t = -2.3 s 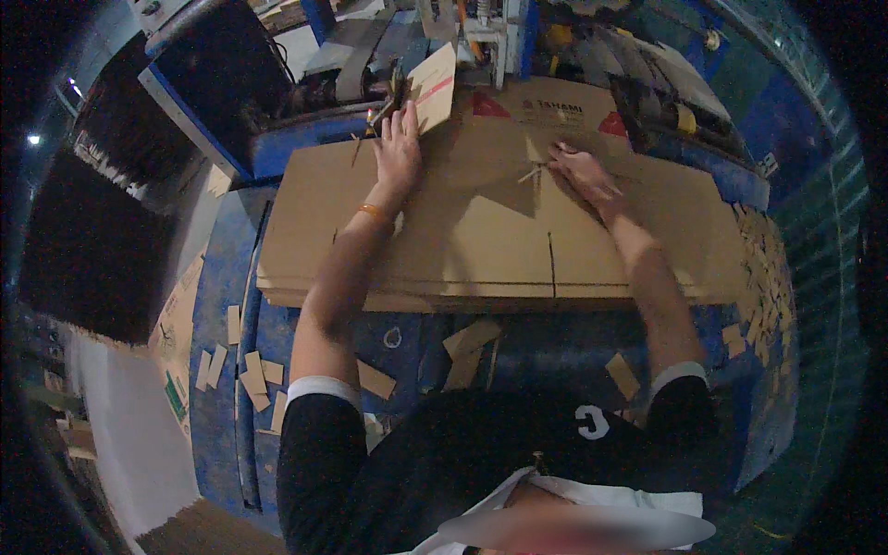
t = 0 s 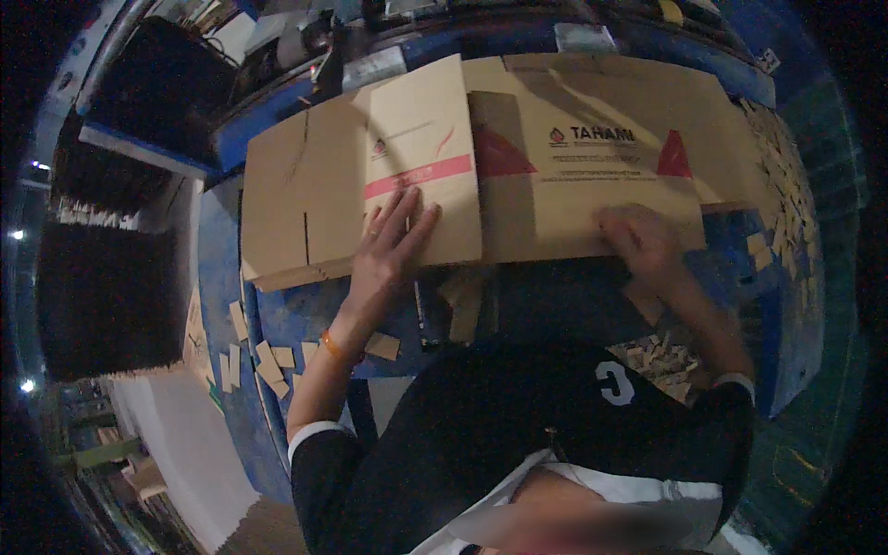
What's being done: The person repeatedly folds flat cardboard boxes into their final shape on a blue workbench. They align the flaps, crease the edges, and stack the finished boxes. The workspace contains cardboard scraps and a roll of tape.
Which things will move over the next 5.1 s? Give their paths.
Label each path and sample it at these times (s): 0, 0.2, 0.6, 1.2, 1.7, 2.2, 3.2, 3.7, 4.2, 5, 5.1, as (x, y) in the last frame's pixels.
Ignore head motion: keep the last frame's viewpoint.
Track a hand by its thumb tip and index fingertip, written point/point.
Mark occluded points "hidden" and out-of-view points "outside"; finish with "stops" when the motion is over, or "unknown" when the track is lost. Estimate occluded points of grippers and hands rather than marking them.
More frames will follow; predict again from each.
printed cardboard box blank: (534, 173) (529, 171) (522, 172) (528, 176) (530, 173) (524, 163) (525, 157) (520, 156) (523, 165) (493, 74) (493, 71)
left hand: (414, 246)/(432, 208) (422, 252)/(435, 215) (364, 145)/(369, 152) (375, 147)/(385, 153) (381, 143)/(389, 156) (379, 140)/(386, 146) (384, 138)/(387, 142) (366, 148)/(358, 154) (371, 144)/(355, 142) (381, 152)/(378, 107) (381, 134)/(378, 95)
right hand: (599, 231)/(593, 197) (499, 143)/(493, 154) (457, 145)/(456, 157) (458, 155)/(467, 166) (460, 156)/(470, 165) (451, 161)/(444, 161) (458, 169)/(451, 166) (564, 226)/(548, 166) (566, 234)/(547, 204) (579, 122)/(554, 100) (568, 117)/(546, 96)

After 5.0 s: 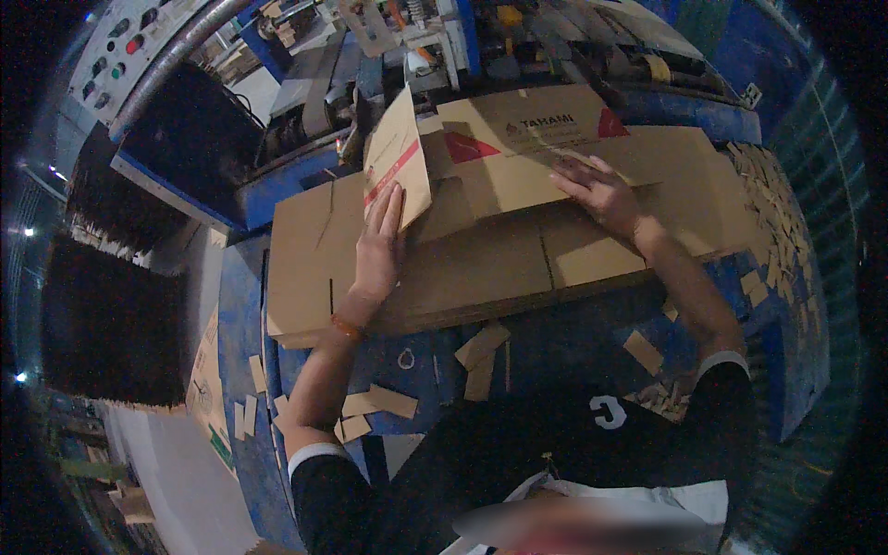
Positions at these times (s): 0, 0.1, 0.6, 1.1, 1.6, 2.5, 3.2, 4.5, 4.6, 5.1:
printed cardboard box blank: (499, 155) (500, 151) (505, 74) hidden hidden hidden hidden hidden hidden hidden
printed cardboard box blank: (486, 250) (486, 250) (486, 250) (531, 207) (518, 229) (512, 210) (493, 88) hidden hidden hidden
printed cardboard box blank: hidden hidden hidden hidden hidden (472, 294) (472, 294) (522, 252) (519, 251) (510, 212)
left hand: (401, 226)/(400, 186) (400, 210)/(399, 174) (420, 178)/(385, 147) (316, 304)/(276, 304) (301, 293)/(301, 281) (406, 272)/(417, 235) (401, 212)/(363, 175) (393, 328)/(398, 298) (411, 334)/(425, 305) (395, 291)/(413, 255)
right hand: (575, 194)/(553, 176) (565, 190)/(546, 172) (518, 139)/(523, 116) (690, 225)/(720, 220) (719, 217)/(737, 194) (573, 262)/(556, 244) (511, 130)/(530, 97) (584, 324)/(567, 312) (580, 324)/(562, 311) (575, 273)/(560, 260)

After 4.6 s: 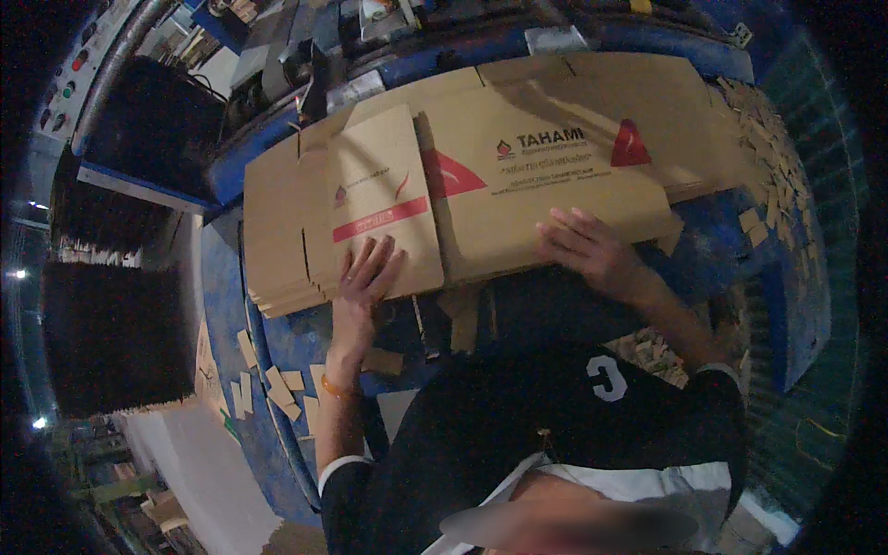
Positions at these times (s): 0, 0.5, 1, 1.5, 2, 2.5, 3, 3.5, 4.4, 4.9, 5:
printed cardboard box blank: (493, 183) (480, 143) (457, 50) hidden hidden hidden hidden hidden hidden hidden hidden
printed cardboard box blank: (284, 219) (284, 219) (284, 219) (284, 219) (500, 146) (503, 129) (495, 135) (522, 124) (491, 185) (474, 186) (480, 185)
left hand: (385, 282)/(397, 249) (364, 238)/(378, 198) (343, 112)/(342, 78) (305, 246)/(258, 270) (242, 293)/(238, 284) (257, 272)/(248, 268) (237, 285)/(232, 280) (202, 262)/(209, 249) (393, 279)/(409, 243) (417, 279)/(412, 239) (397, 260)/(382, 226)
right hand: (566, 257)/(545, 244) (556, 203)/(539, 189) (508, 78)/(510, 69) (625, 130)/(640, 109) (667, 143)/(688, 140) (657, 99)/(659, 81) (695, 81)/(702, 87) (762, 127)/(786, 146) (553, 274)/(534, 244) (453, 170)/(454, 174) (423, 164)/(428, 172)

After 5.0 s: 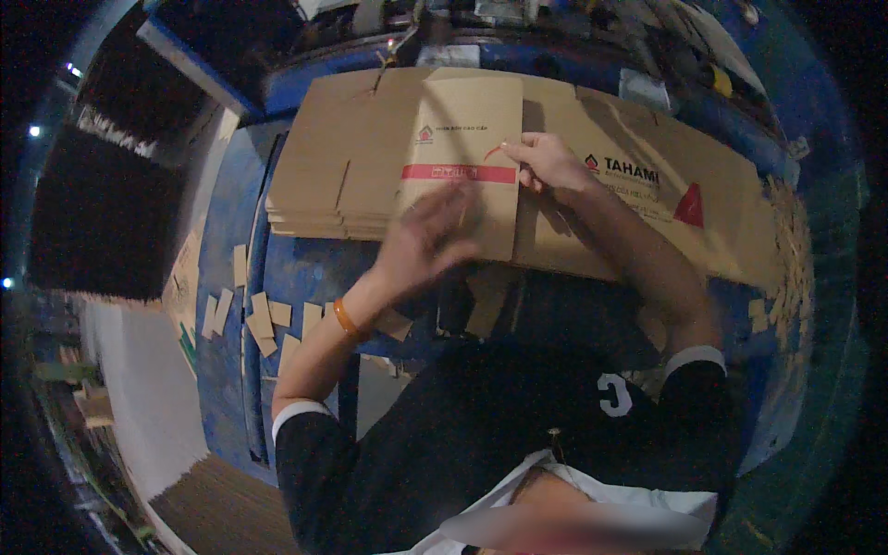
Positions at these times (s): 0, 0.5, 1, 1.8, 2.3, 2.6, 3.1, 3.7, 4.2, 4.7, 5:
printed cardboard box blank: (552, 183) (551, 178) (550, 176) (549, 174) (547, 172) (545, 171) (541, 169) (537, 168) (534, 161) (525, 161) (525, 162)
left hand: (454, 223)/(453, 184) (423, 131)/(420, 135) (426, 130)/(419, 135) (433, 126)/(430, 141) (434, 119)/(433, 135) (434, 117)/(439, 129) (431, 113)/(440, 126) (432, 109)/(439, 123) (434, 103)/(432, 120) (431, 102)/(433, 114) (424, 100)/(430, 115)
right hand: (508, 143)/(505, 153) (510, 144)/(506, 151) (510, 145)/(510, 153) (492, 158)/(504, 155) (497, 133)/(482, 133) (535, 108)/(490, 107) (505, 111)/(467, 117) (506, 102)/(458, 102) (487, 109)/(455, 119) (509, 72)/(471, 82) (489, 106)/(477, 105)

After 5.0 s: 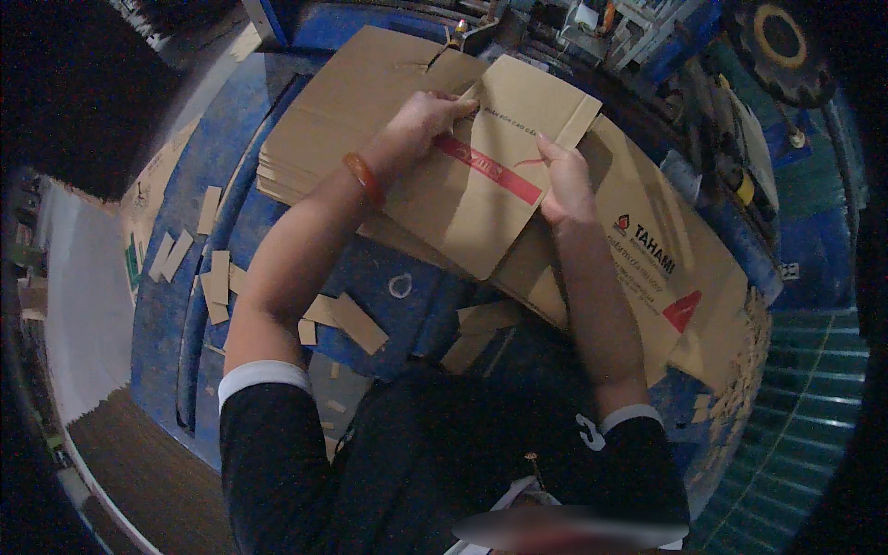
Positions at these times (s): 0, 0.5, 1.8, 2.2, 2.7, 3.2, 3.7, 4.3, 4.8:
printed cardboard box blank: (558, 208) (556, 219) (654, 252) (641, 123) outside hidden hidden hidden hidden
printed cardboard box blank: (347, 104) (347, 104) (347, 104) (347, 104) (347, 104) (550, 193) (618, 228) (603, 263) (616, 184)
left hand: (474, 98)/(471, 115) (467, 99)/(464, 101) (473, 229)/(507, 163) (518, 79)/(539, 56) (423, 115)/(344, 96) (296, 116)/(276, 118) (275, 110)/(274, 93) (459, 271)/(504, 252) (469, 160)/(519, 134)
right hand: (540, 133)/(526, 126) (578, 124)/(583, 113) (622, 323)/(617, 293) (637, 190)/(637, 163) (636, 177)/(638, 157) (689, 322)/(704, 316) (742, 341)/(756, 342) (608, 368)/(605, 345) (637, 280)/(637, 254)

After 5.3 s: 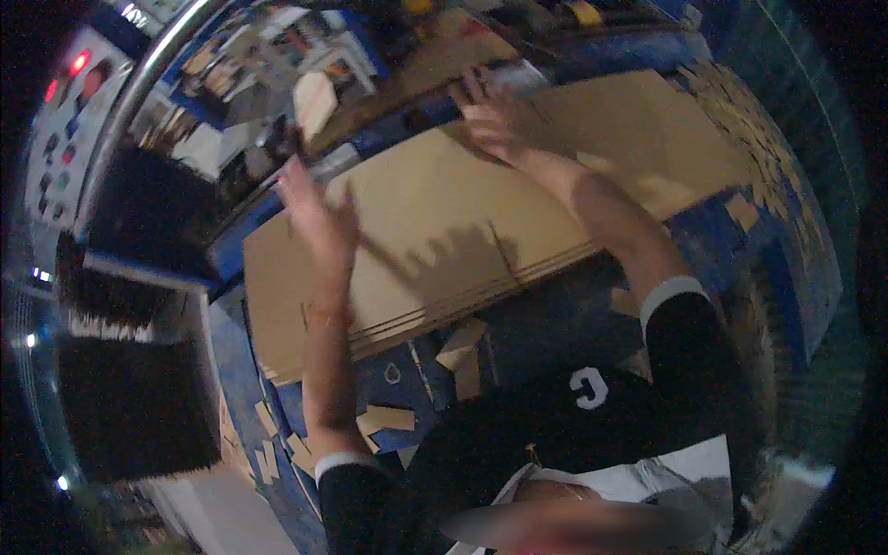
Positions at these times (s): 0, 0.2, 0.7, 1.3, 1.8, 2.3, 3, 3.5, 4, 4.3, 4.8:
printed cardboard box blank: (458, 201) (458, 201) (465, 200) (460, 233) (492, 231) (474, 214) (417, 60) hidden hidden hidden hidden
bunch of cardboard scraps: (296, 452) (296, 452) (296, 452) (296, 452) (296, 452) (296, 452) (296, 452) (278, 490) (279, 481) (258, 457) (273, 482)
left hand: (339, 193)/(292, 170) (275, 313)/(237, 328) (245, 347)/(235, 345) (291, 350)/(282, 336) (426, 335)/(435, 300) (395, 312)/(403, 275) (532, 349)/(531, 297) (286, 455)/(271, 449) (280, 406)/(260, 397) (269, 428)/(252, 419) (302, 333)/(287, 333)
right hand: (476, 114)/(465, 87) (579, 142)/(587, 115) (678, 146)/(693, 134) (644, 199)/(645, 165) (582, 288)/(559, 279) (556, 253)/(529, 246) (455, 126)/(440, 106) (601, 231)/(586, 209) (573, 326)/(564, 293) (704, 290)/(717, 268) (620, 168)/(643, 148)

